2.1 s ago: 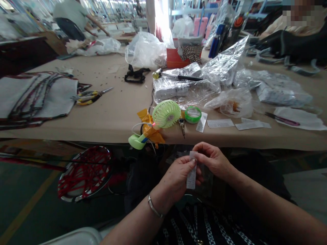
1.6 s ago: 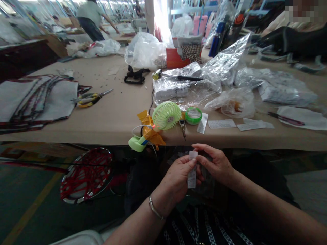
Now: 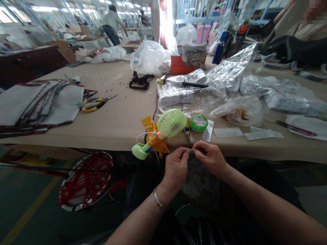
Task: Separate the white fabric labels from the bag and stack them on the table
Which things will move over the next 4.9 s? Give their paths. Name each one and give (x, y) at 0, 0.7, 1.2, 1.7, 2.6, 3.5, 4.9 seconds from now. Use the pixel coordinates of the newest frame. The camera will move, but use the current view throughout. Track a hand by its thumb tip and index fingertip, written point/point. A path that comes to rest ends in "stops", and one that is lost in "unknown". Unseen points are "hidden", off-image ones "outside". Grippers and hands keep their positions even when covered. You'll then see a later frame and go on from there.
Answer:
white fabric label bundle: hidden hidden (207, 136) (210, 154) (217, 164) (216, 168) (217, 176)
left hand: (189, 152)/(193, 154) (190, 156)/(193, 160) (195, 166)/(198, 168) (214, 152)/(214, 153) (222, 156)/(222, 156) (220, 160)/(222, 162) (222, 165)/(227, 170)
right hand: (195, 151)/(194, 153) (200, 156)/(198, 155) (213, 146)/(207, 143) (220, 165)/(215, 158) (223, 172)/(218, 172) (259, 149)/(255, 142) (223, 169)/(216, 156)

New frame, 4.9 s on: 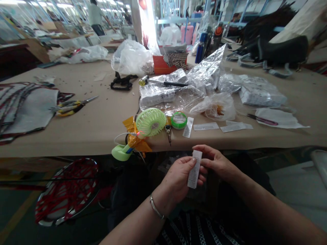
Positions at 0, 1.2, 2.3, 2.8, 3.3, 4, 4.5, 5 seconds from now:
white fabric label bundle: (195, 169) (187, 172) (171, 155) (171, 152) (170, 149) hidden hidden hidden
white fabric label bundle: hidden hidden hidden hidden hidden hidden (187, 131) (193, 150)
left hand: (198, 159)/(202, 163) (191, 162)/(194, 167) (170, 153)/(174, 155) (168, 150)/(173, 152) (168, 148)/(172, 151) (168, 161)/(170, 156) (178, 165)/(181, 166) (195, 145)/(196, 146)
right hand: (200, 162)/(195, 151) (193, 162)/(188, 151) (175, 153)/(175, 155) (175, 149)/(174, 151) (174, 147)/(174, 150) (182, 128)/(178, 121) (191, 142)/(186, 137) (200, 162)/(196, 162)

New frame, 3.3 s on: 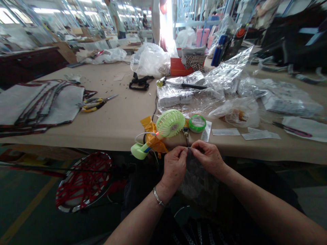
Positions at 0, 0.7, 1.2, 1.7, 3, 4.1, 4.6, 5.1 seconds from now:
white fabric label bundle: hidden hidden (206, 134) (215, 156) (220, 165) (214, 169) (212, 171) (214, 177)
left hand: (187, 151)/(190, 154) (185, 164)/(185, 159) (195, 169)/(197, 170) (217, 150)/(217, 152) (226, 157)/(225, 158) (221, 162)/(218, 161) (220, 162)/(218, 163) (218, 165)/(221, 169)
right hand: (193, 150)/(192, 153) (202, 131)/(198, 123) (211, 147)/(205, 141) (222, 169)/(217, 169) (229, 171)/(224, 167) (219, 179)/(213, 180) (218, 181)/(212, 181) (217, 162)/(218, 165)

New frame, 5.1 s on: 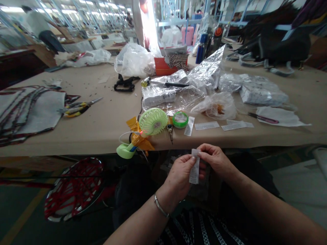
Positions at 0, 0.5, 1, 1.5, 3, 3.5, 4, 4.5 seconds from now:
white fabric label bundle: (195, 167) (196, 174) (195, 176) (187, 171) (172, 149) (172, 149) hidden hidden
white fabric label bundle: hidden hidden hidden hidden hidden hidden (187, 130) (191, 151)
left hand: (197, 156)/(200, 159) (199, 164)/(205, 167) (199, 167)/(203, 172) (192, 161)/(194, 166) (170, 147)/(175, 149) (170, 146)/(174, 150) (173, 157)/(175, 154) (193, 145)/(194, 147)
right hand: (197, 153)/(199, 156) (198, 166)/(188, 158) (198, 169)/(191, 166) (193, 162)/(188, 154) (175, 145)/(175, 148) (174, 146)/(175, 148) (191, 140)/(188, 135) (199, 162)/(194, 161)

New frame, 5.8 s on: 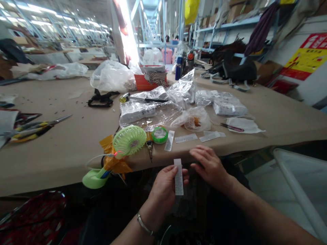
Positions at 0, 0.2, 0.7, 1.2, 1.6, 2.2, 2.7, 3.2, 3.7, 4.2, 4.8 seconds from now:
white fabric label bundle: (178, 177) (179, 179) (181, 180) (174, 179) (173, 182) (175, 190) (173, 196) (169, 191) (161, 190) (153, 173) (152, 170)
white fabric label: (206, 138) (207, 138) (191, 160) hidden hidden hidden hidden hidden hidden hidden hidden
left hand: (181, 167)/(182, 167) (181, 169)/(182, 170) (184, 169)/(186, 170) (178, 170)/(177, 169) (176, 169)/(178, 171) (179, 178)/(182, 182) (180, 183)/(182, 186) (174, 178)/(176, 181) (166, 177)/(168, 185) (152, 173)/(156, 173) (149, 168)/(154, 169)
right hand: (194, 164)/(191, 153) (207, 150)/(207, 140) (198, 167)/(193, 166) (180, 187)/(175, 188) (180, 187)/(174, 181) (175, 173)/(177, 175) (176, 186)/(174, 184) (174, 181)/(168, 169) (163, 173)/(165, 176) (155, 170)/(157, 172) (153, 166)/(156, 169)

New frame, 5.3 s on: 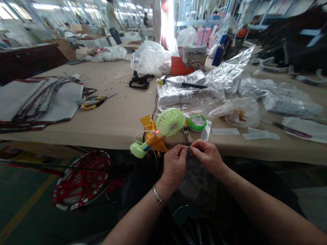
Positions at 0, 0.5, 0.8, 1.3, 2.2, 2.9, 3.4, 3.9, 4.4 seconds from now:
white fabric label bundle: hidden (205, 131) (206, 134) (209, 155) (216, 165) (216, 170) (216, 169) (212, 169) (212, 172)
white fabric label: hidden hidden hidden hidden (259, 135) (255, 134) (245, 153) hidden hidden
left hand: (186, 149)/(190, 153) (186, 160)/(188, 155) (192, 164)/(194, 164) (211, 151)/(210, 152) (220, 159)/(220, 159) (216, 160)/(216, 162) (218, 161)/(219, 164) (216, 161)/(215, 162) (215, 161)/(217, 165)
right hand: (191, 149)/(191, 152) (207, 148)/(204, 142) (209, 145)/(205, 142) (219, 167)/(212, 165) (221, 173)/(216, 176) (249, 147)/(251, 135) (246, 163)/(240, 162) (216, 180)/(210, 181) (223, 168)/(222, 160)

